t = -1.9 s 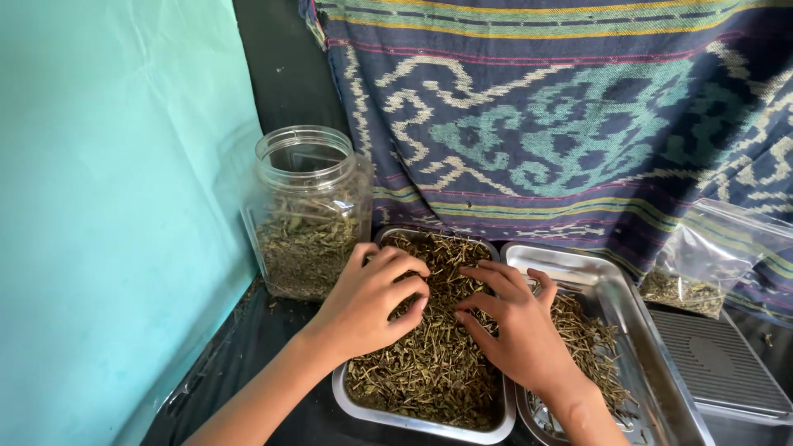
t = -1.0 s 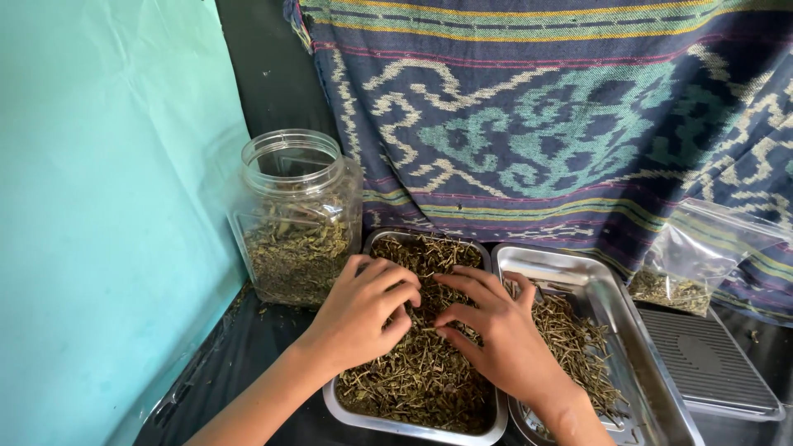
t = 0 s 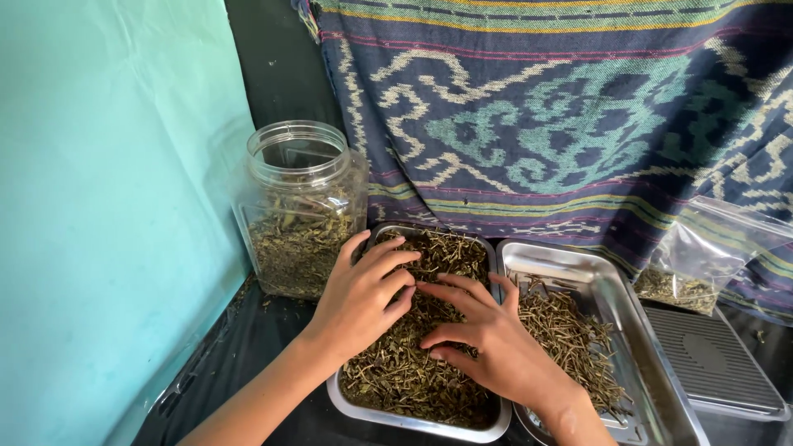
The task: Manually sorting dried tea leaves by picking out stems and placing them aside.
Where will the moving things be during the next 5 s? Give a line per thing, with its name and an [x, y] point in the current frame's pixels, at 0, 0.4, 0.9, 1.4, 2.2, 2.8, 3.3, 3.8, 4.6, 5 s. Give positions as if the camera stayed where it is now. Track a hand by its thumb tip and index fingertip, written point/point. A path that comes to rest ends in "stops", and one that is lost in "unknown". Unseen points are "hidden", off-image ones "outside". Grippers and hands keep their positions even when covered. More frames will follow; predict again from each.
thin dried tea stem: [425, 352] [497, 284] hidden hidden hidden hidden hidden hidden hidden hidden
thin dried tea stem: hidden hidden hidden [442, 314] [497, 302] hidden hidden hidden hidden hidden
left hand: [413, 289]/[411, 285] [422, 305]/[421, 299] [423, 313]/[421, 311] [436, 319]/[432, 307] [421, 287]/[419, 288] [421, 290]/[417, 292] [421, 290]/[417, 293] [459, 341]/[458, 303] [452, 314]/[444, 315] [445, 314]/[443, 310]
right hand: [432, 360]/[424, 351] [499, 290]/[500, 281] [508, 293]/[506, 284] [454, 320]/[449, 317] [504, 307]/[498, 300] [468, 324]/[469, 328] [455, 342]/[464, 338] [467, 308]/[459, 310] [454, 313]/[446, 312] [458, 319]/[448, 317]

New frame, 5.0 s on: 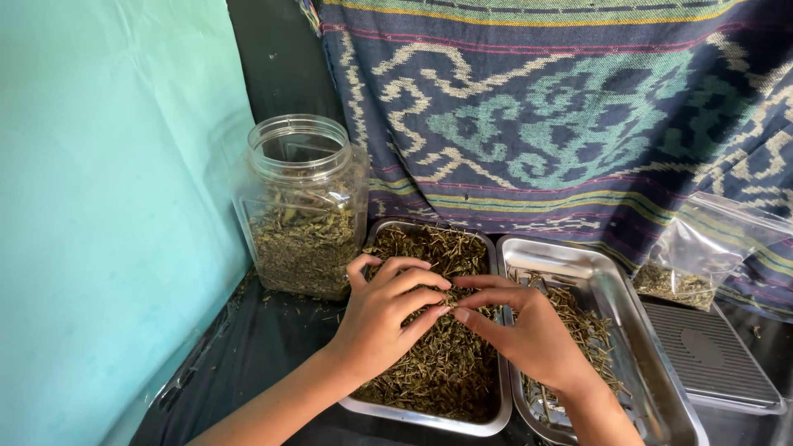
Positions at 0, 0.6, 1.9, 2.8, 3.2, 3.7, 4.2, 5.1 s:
left hand: [445, 308]/[443, 304] [445, 301]/[439, 296] [339, 203]/[354, 203] [402, 323]/[408, 319] [414, 341]/[412, 344] [429, 330]/[436, 301] [413, 316]/[414, 293] [418, 305]/[416, 297]
right hand: [457, 312]/[447, 311] [468, 307]/[463, 305] [467, 302]/[461, 296] [469, 305]/[463, 297] [470, 303]/[465, 294] [468, 304]/[463, 296] [447, 339]/[446, 301] [459, 326]/[454, 318]

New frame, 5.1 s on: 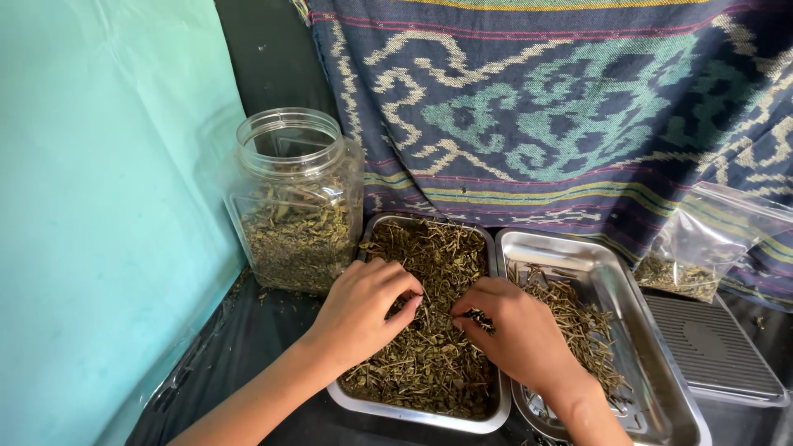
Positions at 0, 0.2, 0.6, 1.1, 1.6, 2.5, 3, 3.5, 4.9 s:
thin dried tea stem: hidden hidden hidden [433, 329] [491, 288] hidden hidden hidden hidden
left hand: [418, 302]/[416, 294] [423, 309]/[424, 297] [421, 316]/[421, 311] [425, 312]/[415, 301] [422, 306]/[416, 303] [429, 313]/[426, 300] [434, 323]/[434, 315] [437, 319]/[433, 316] [414, 309]/[406, 308]
right hand: [460, 322]/[455, 315] [463, 312]/[460, 306] [467, 303]/[467, 302] [438, 332]/[436, 328] [496, 295]/[494, 289] [460, 318]/[461, 315] [444, 324]/[446, 318] [446, 323]/[445, 319] [478, 317]/[475, 307]

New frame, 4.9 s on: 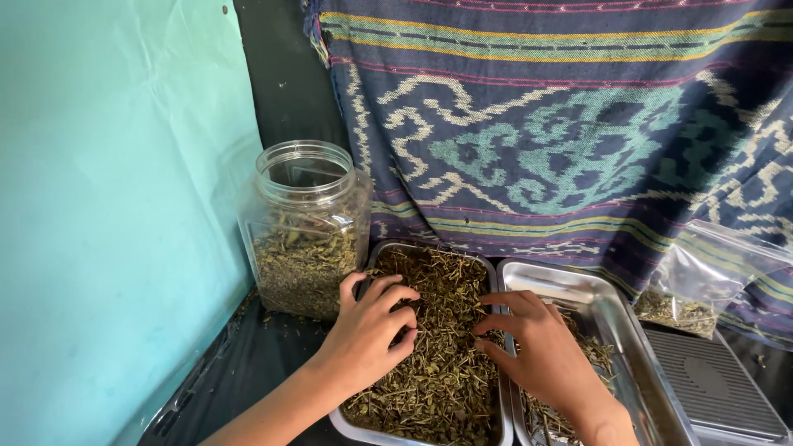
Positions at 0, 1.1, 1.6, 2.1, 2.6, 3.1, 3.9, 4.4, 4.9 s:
curled dried green tea leaf: hidden hidden hidden [454, 355] [439, 320] [317, 174] hidden hidden hidden
left hand: [415, 335]/[408, 334] [420, 330]/[415, 328] [442, 351]/[437, 326] [451, 360]/[452, 344] [435, 319]/[428, 308] [308, 160]/[305, 171] [420, 317]/[424, 298] [415, 320]/[410, 323] [426, 326]/[415, 313]
right hand: [479, 345]/[476, 335] [503, 355]/[500, 348] [484, 343]/[486, 347] [451, 355]/[448, 362] [473, 325]/[467, 323] [472, 330]/[465, 323] [498, 334]/[500, 332] [486, 332]/[477, 330] [486, 330]/[481, 330]

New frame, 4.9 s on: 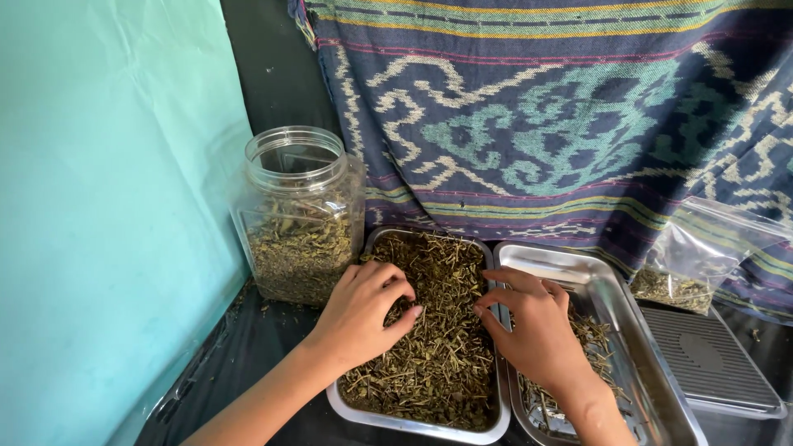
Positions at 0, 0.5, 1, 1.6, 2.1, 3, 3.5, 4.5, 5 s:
thin dried tea stem: hidden [422, 308] [432, 322] [500, 289] hidden hidden hidden hidden hidden
thin dried tea stem: hidden hidden hidden hidden [439, 324] [516, 280] hidden hidden hidden
thin dried tea stem: hidden hidden hidden hidden hidden hidden hidden [446, 313] [529, 278]
left hand: [421, 309]/[410, 297] [421, 317]/[413, 309] [433, 330]/[429, 320] [428, 319]/[433, 311] [433, 325]/[442, 309] [437, 319]/[432, 309] [437, 319]/[435, 312] [443, 329]/[438, 306] [425, 320]/[425, 316]
right hand: [480, 312]/[475, 312] [478, 314]/[474, 313] [436, 335]/[436, 316] [503, 290]/[502, 288] [445, 325]/[444, 317] [522, 287]/[521, 279] [461, 319]/[459, 313] [454, 320]/[449, 313] [528, 279]/[542, 295]

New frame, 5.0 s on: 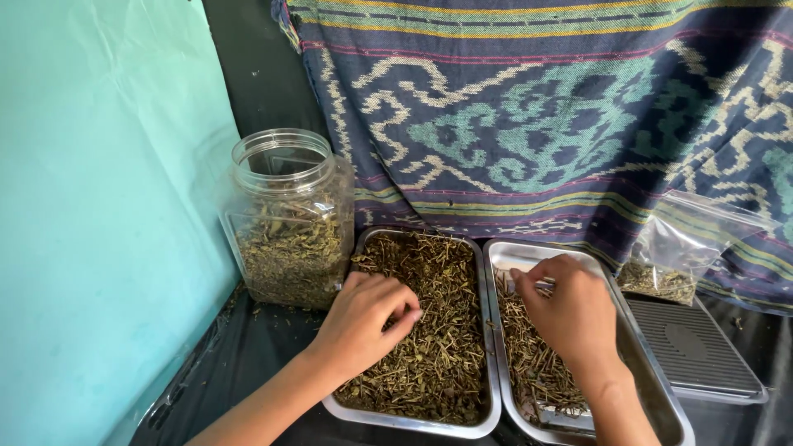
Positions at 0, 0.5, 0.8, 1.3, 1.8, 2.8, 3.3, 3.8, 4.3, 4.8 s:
small dried tea sprig: hidden hidden hidden hidden hidden hidden [438, 318] [428, 302] [426, 304] [431, 308]
left hand: [416, 317]/[415, 313] [428, 336]/[425, 327] [420, 320]/[414, 312] [424, 325]/[415, 322] [410, 374]/[398, 359] [431, 345]/[426, 338] [432, 322]/[436, 317] [423, 307]/[426, 303] [421, 307]/[422, 302] [424, 301]/[430, 299]
right hand: [516, 273]/[530, 289] [482, 288]/[498, 301] [443, 358]/[437, 348] [448, 351]/[446, 347] [445, 368]/[438, 352] [457, 357]/[451, 352] [450, 370]/[450, 363] [432, 347]/[431, 339] [422, 346]/[423, 338] [439, 320]/[435, 312]

